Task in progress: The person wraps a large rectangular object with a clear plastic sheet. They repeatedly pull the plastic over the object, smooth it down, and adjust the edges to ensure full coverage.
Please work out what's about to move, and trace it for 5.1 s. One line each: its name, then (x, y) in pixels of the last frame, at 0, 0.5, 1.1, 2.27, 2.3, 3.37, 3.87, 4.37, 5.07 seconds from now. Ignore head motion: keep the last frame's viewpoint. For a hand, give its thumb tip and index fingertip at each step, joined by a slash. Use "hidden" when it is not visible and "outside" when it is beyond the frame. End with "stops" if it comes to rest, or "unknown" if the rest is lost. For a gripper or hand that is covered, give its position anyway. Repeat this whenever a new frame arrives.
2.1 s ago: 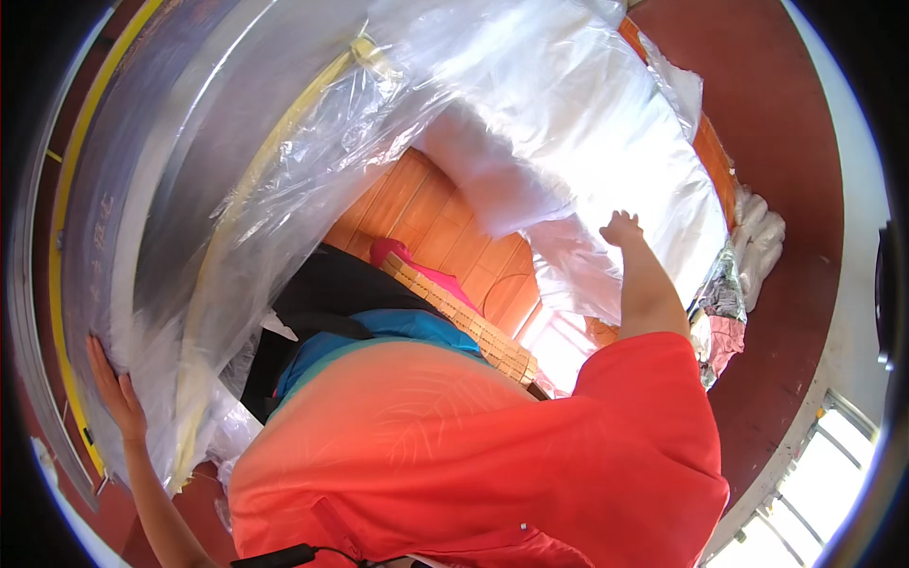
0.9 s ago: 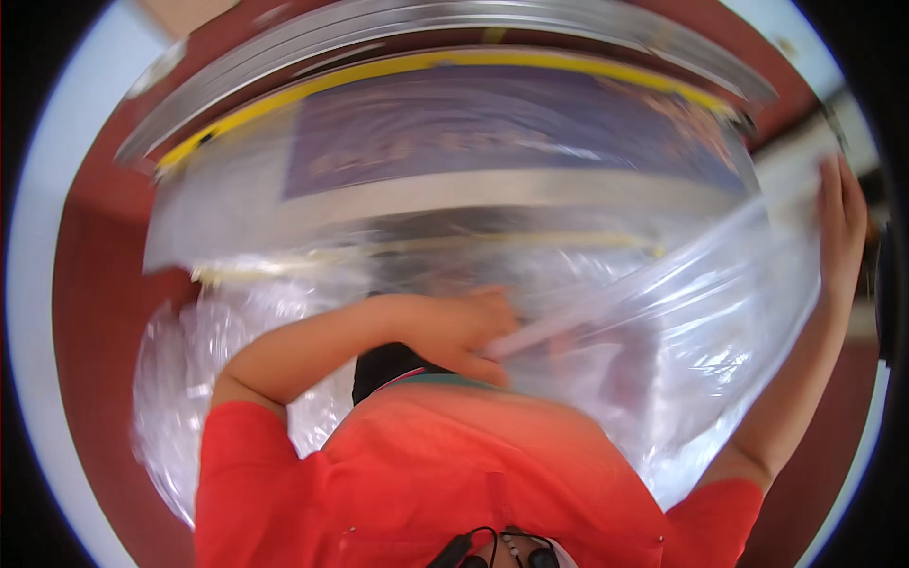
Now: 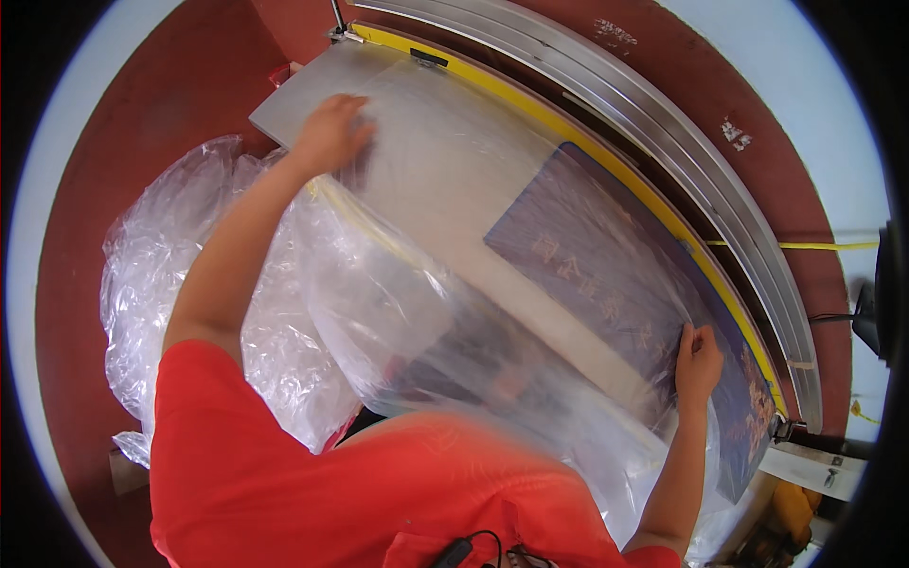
clear plastic sheet: (476, 284) (495, 256) (518, 289) (594, 378) (595, 379) (595, 316) (604, 318) (617, 353) (569, 414)
left hand: (365, 123)/(365, 102) (393, 71)/(374, 69) (351, 69)/(344, 68) (237, 77)/(251, 72) (228, 78)/(247, 75) (367, 32)/(367, 42) (372, 23)/(378, 29) (633, 183)/(622, 171) (230, 118)/(237, 121)
right hand: (691, 326)/(696, 344) (686, 308)/(690, 323) (649, 431)/(648, 432) (733, 384)/(740, 382) (734, 385)/(739, 384) (773, 370)/(768, 373) (769, 350)/(760, 353) (731, 343)/(728, 341) (661, 388)/(667, 379)

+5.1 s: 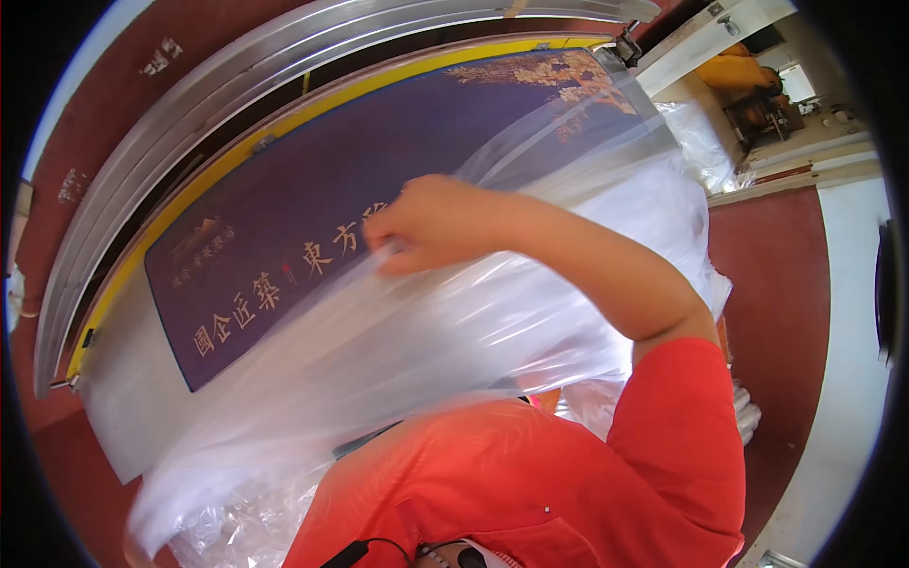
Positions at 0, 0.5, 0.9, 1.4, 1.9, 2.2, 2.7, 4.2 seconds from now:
clear plastic sheet: (426, 327) (383, 275) (332, 315) (283, 385) (245, 440) (277, 408) (381, 311) (340, 259)
left hand: (122, 500)/(125, 493) (86, 374)/(85, 375) (101, 421)/(100, 424) (101, 407)/(102, 412) (102, 398)/(102, 400) (98, 394)/(96, 399) (100, 405)/(99, 410) (78, 353)/(77, 359)
right hand: (401, 252)/(400, 232) (678, 65)/(697, 59) (589, 92)/(624, 76) (284, 487)/(234, 463) (305, 491)/(292, 466) (743, 194)/(745, 185) (567, 129)/(583, 76) (532, 33)/(540, 43)

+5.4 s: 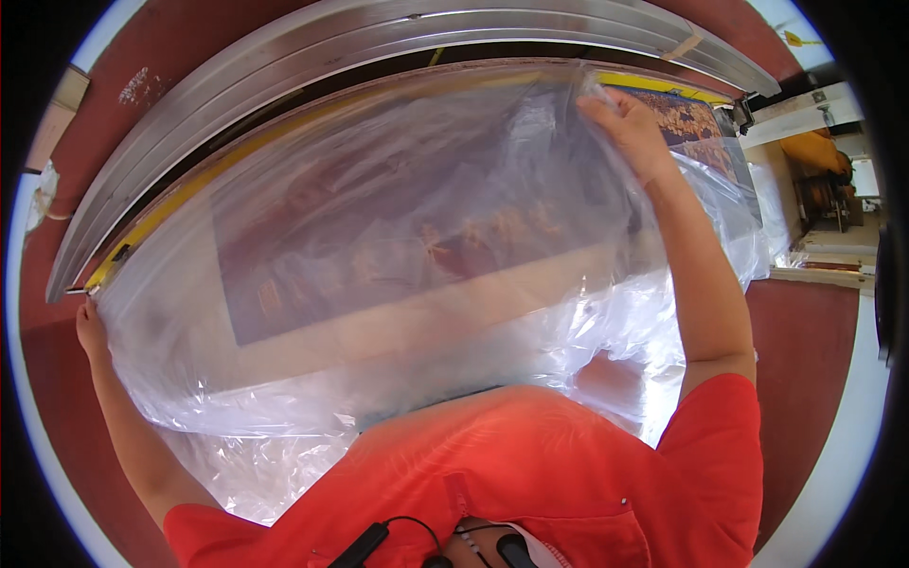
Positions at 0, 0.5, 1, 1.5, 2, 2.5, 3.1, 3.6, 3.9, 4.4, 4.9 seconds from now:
clear plastic sheet: (398, 263) (471, 277) (541, 295) (483, 326) (449, 304) (362, 338) (351, 346) (440, 347) (448, 287) (479, 303) (475, 302)
left hand: (91, 297)/(95, 302) (128, 232)/(126, 227) (455, 156)/(448, 169) (110, 382)/(105, 385) (125, 295)/(123, 297) (129, 299)/(126, 302) (128, 293)/(127, 294) (126, 287)/(124, 289) (123, 290)/(120, 293) (126, 292)/(123, 295) (117, 321)/(115, 322)
right hand: (592, 102)/(586, 97) (625, 125)/(624, 131) (601, 178)/(606, 175) (701, 231)/(694, 217) (705, 177)/(716, 150) (499, 176)/(473, 139) (500, 390)/(413, 336) (735, 263)/(739, 270) (692, 261)/(686, 265) (718, 238)/(722, 241) (667, 169)/(678, 161)

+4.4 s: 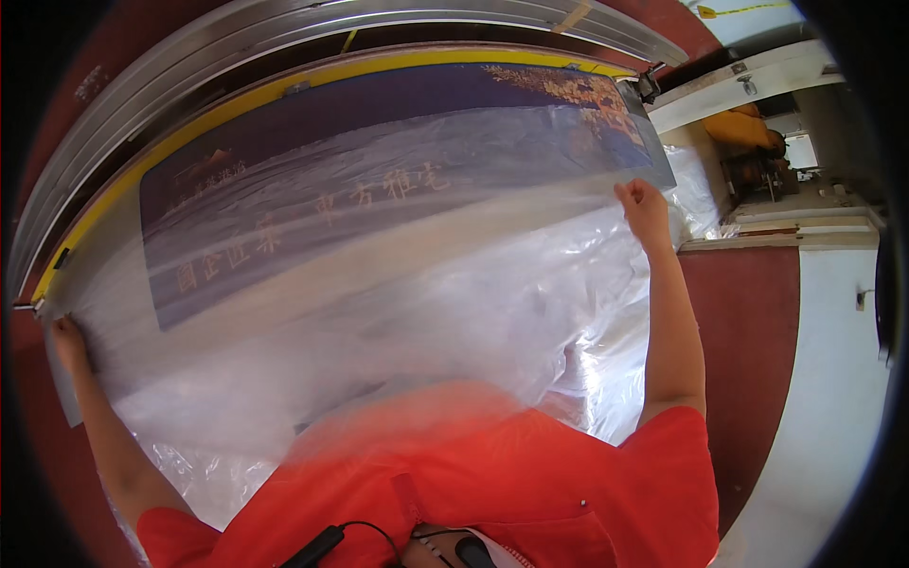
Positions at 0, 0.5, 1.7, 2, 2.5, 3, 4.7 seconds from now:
clear plastic sheet: (384, 277) (382, 280) (337, 217) (345, 222) (328, 264) (396, 285) (417, 230)
left hand: (63, 318)/(61, 322) (57, 349)/(56, 351) (40, 276)/(41, 286) (38, 280)/(41, 285) unknown
right hand: (619, 189)/(625, 194) (558, 132)/(570, 125) (569, 55)/(572, 69) (580, 58)/(574, 65) (418, 111)/(422, 75) (388, 252)/(387, 187) unknown

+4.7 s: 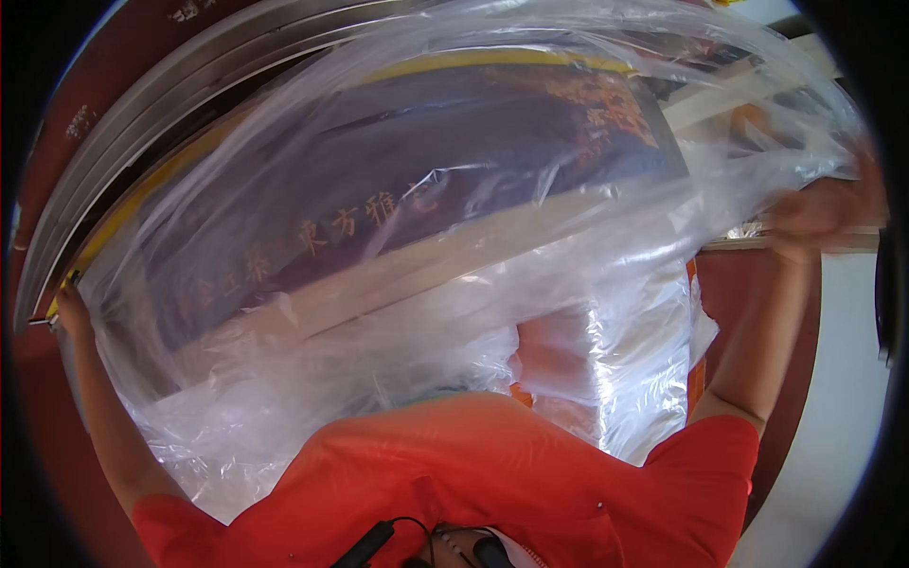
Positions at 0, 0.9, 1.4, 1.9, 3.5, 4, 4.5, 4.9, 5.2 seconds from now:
clear plastic sheet: (433, 234) (277, 324) (245, 354) (199, 383) (348, 306) (317, 298) (311, 250) stops
left hand: (68, 293)/(63, 292) (81, 326)/(76, 325) (77, 327)/(84, 325) (78, 319)/(87, 324) (63, 388)/(68, 375) (60, 413)/(55, 405) (71, 252)/(72, 265) (66, 280)/(75, 285) (66, 266)/(73, 264)

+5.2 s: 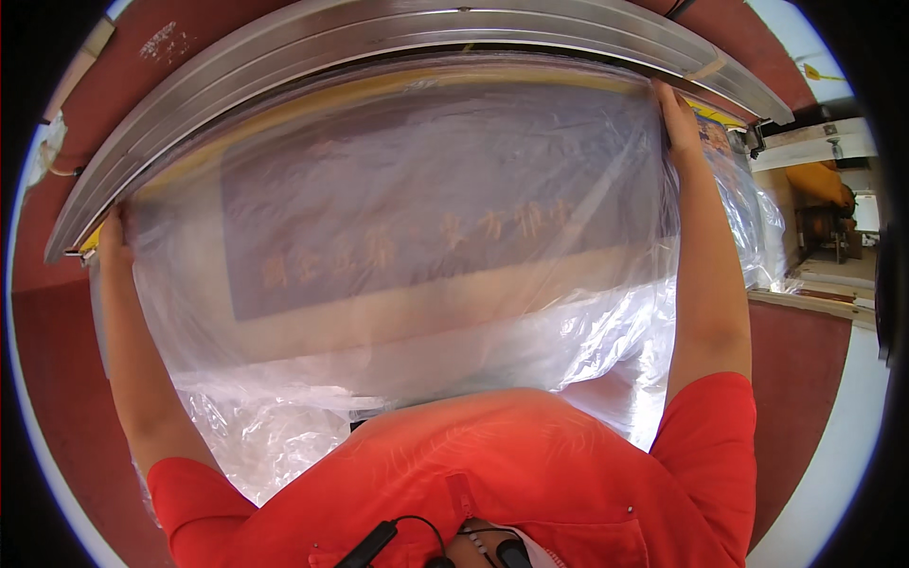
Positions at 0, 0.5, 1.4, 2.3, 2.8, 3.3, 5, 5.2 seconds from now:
clear plastic sheet: (412, 234) (394, 278) (385, 301) (369, 275) (366, 252) (358, 259) (521, 434) (500, 247)
left hand: (112, 200)/(121, 200) (113, 238)/(111, 228) (134, 302)/(133, 315) (115, 230)/(122, 235) (135, 186)/(149, 191) (134, 194)/(151, 187) (103, 304)/(100, 307) (144, 193)/(148, 202)
right hand: (659, 82)/(654, 92) (537, 120)/(541, 131) (529, 197)/(556, 133) (606, 86)/(610, 96) (639, 74)/(621, 80) (638, 69)/(623, 80) (832, 318)/(829, 309) (856, 329)/(878, 316)

